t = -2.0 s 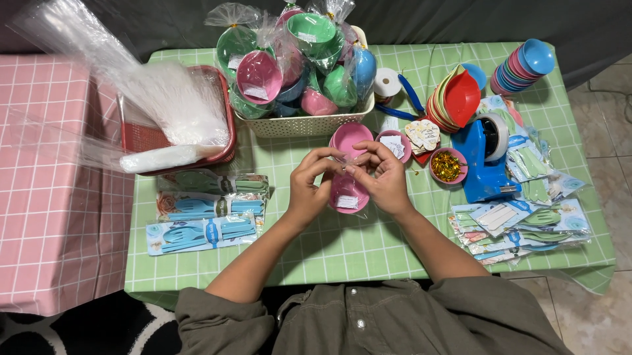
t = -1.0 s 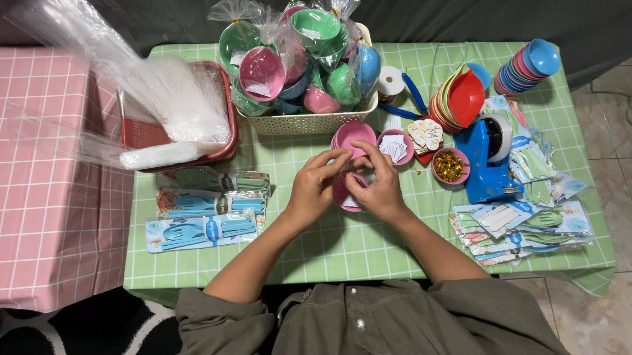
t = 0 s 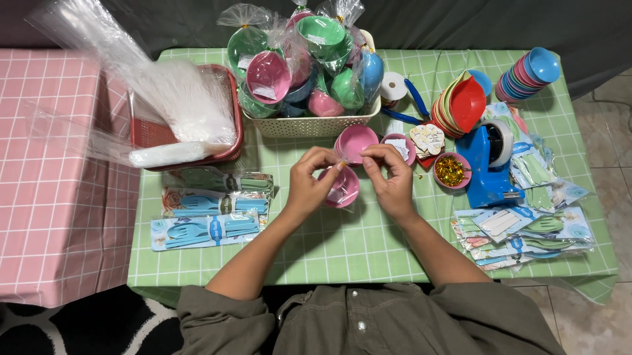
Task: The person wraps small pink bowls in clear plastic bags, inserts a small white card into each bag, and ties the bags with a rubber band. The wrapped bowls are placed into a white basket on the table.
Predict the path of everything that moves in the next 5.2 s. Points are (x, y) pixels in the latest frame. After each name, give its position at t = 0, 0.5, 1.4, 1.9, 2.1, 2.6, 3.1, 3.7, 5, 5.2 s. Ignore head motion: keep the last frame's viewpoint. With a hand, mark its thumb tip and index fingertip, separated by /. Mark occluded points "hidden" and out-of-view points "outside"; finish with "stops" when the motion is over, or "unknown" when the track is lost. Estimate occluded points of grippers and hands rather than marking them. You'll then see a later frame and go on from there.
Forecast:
pink bowl with card in clear bag: (340, 186) (289, 150) (269, 144) (274, 152) stops
clear plastic bag: hidden hidden hidden hidden hidden (142, 81) (331, 228) (361, 219) (355, 228) (350, 219)
left hand: (341, 163)/(339, 160) (276, 137)/(272, 128) (298, 161)/(296, 148) (195, 94)/(176, 74) (188, 94)/(183, 84) (140, 73)/(155, 54) (300, 194)/(320, 158) (345, 183)/(337, 173) (335, 191)/(327, 193) (332, 181)/(328, 187)
right hand: (366, 157)/(362, 155) (389, 143)/(387, 140) (383, 148)/(379, 147) (390, 150)/(384, 146) (392, 151)/(386, 146) (386, 153)/(380, 150) (379, 166)/(359, 166) (351, 177)/(350, 172) (356, 178)/(361, 189) (377, 142)/(380, 146)

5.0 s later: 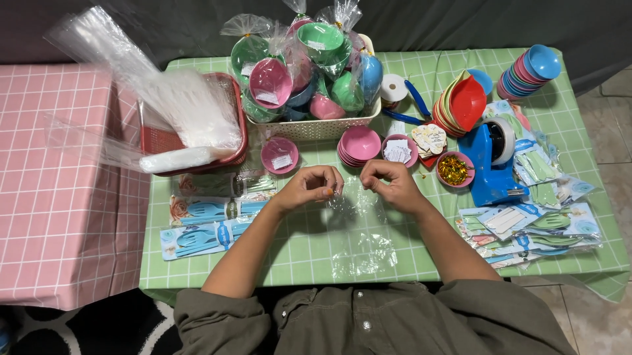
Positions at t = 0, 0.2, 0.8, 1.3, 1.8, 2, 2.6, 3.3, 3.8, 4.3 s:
small pink bowl: (361, 143) (361, 143) (367, 143) (355, 157) (352, 152) (352, 151) (348, 174) (351, 175) (348, 172) (354, 175)
clear plastic bag: (359, 227) (354, 218) (355, 215) (353, 213) (345, 212) (344, 212) (344, 216) (349, 211) (351, 207) (358, 211)
small white card: hidden hidden hidden hidden hidden hidden hidden hidden (404, 147) (366, 155)
left hand: (338, 191)/(331, 193) (335, 181)/(332, 188) (340, 181)/(338, 188) (337, 180)/(336, 187) (334, 176)/(331, 175) (334, 173)/(327, 165) (335, 173)/(339, 145) (337, 174)/(341, 150) (334, 172)/(336, 148) (341, 179)/(344, 153)
right hand: (359, 178)/(364, 188) (379, 142)/(382, 145) (380, 139)/(384, 133) (373, 147)/(369, 140) (358, 171)/(366, 135) (360, 168)/(366, 137) (366, 165)/(361, 154) (408, 157)/(408, 151) (413, 151)/(415, 147) (377, 153)/(380, 148)

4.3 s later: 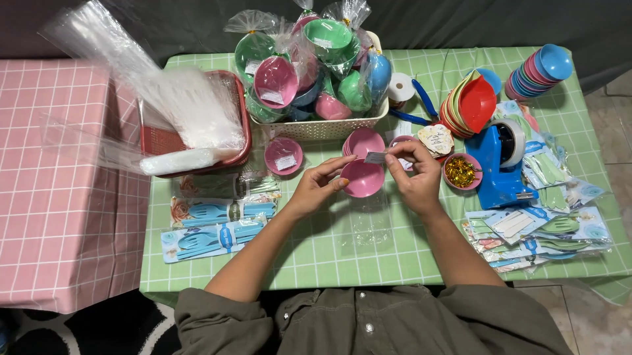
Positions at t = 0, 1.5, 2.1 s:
small pink bowl: (361, 177) (355, 187) (340, 221)
clear plastic bag: (365, 215) (356, 217) (339, 217)
small white card: (375, 158) (355, 186) (339, 221)
left hand: (349, 181)/(352, 155) (343, 173)/(340, 167) (344, 177)/(336, 175)
right hand: (386, 156)/(390, 151) (362, 189)/(359, 172) (352, 205)/(352, 201)

